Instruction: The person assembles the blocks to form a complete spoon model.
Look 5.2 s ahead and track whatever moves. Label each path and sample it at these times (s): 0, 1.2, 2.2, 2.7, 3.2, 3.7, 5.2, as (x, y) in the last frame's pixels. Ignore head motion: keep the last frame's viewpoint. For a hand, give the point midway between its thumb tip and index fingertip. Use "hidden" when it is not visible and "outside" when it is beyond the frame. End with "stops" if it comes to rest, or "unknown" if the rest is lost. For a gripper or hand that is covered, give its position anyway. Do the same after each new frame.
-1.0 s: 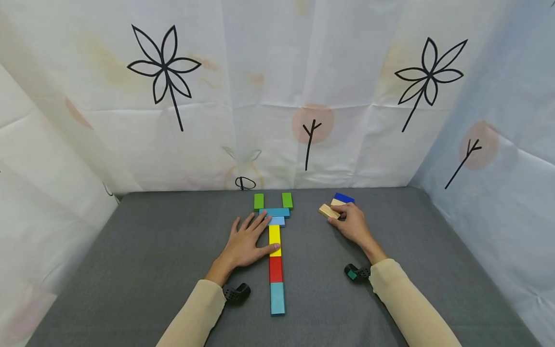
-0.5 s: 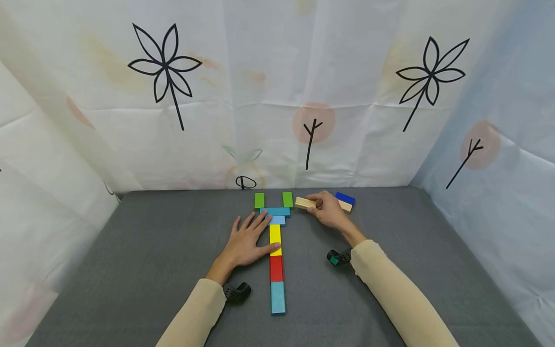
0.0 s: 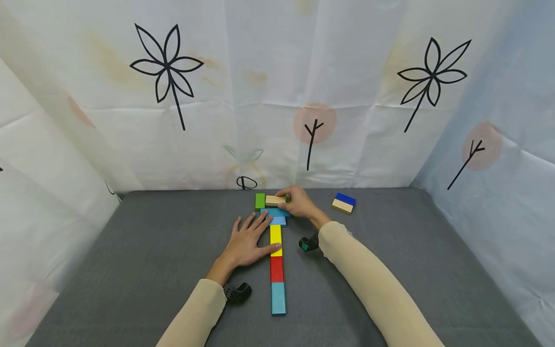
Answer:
plain wooden block: (343, 205) (343, 205) (342, 206) (341, 209) (339, 210) (321, 205) (274, 197)
right hand: (276, 201) (276, 202) (344, 206) (343, 212) (342, 212) (322, 207) (274, 195)

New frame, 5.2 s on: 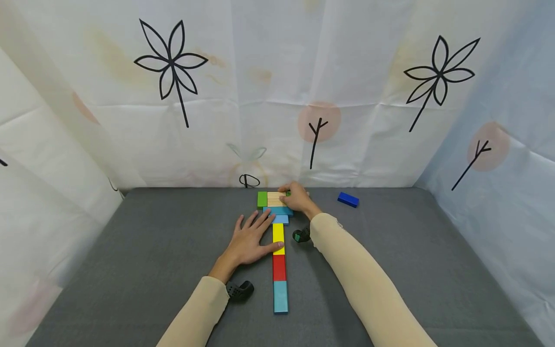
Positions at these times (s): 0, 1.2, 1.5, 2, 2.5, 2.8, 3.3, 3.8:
dark blue block: (349, 200) (349, 198) (349, 200) (312, 192) (289, 188) (287, 187) (279, 187) (276, 188)
right hand: (277, 194) (344, 193) (350, 199) (311, 192) (288, 188) (285, 187) (278, 186) (275, 187)

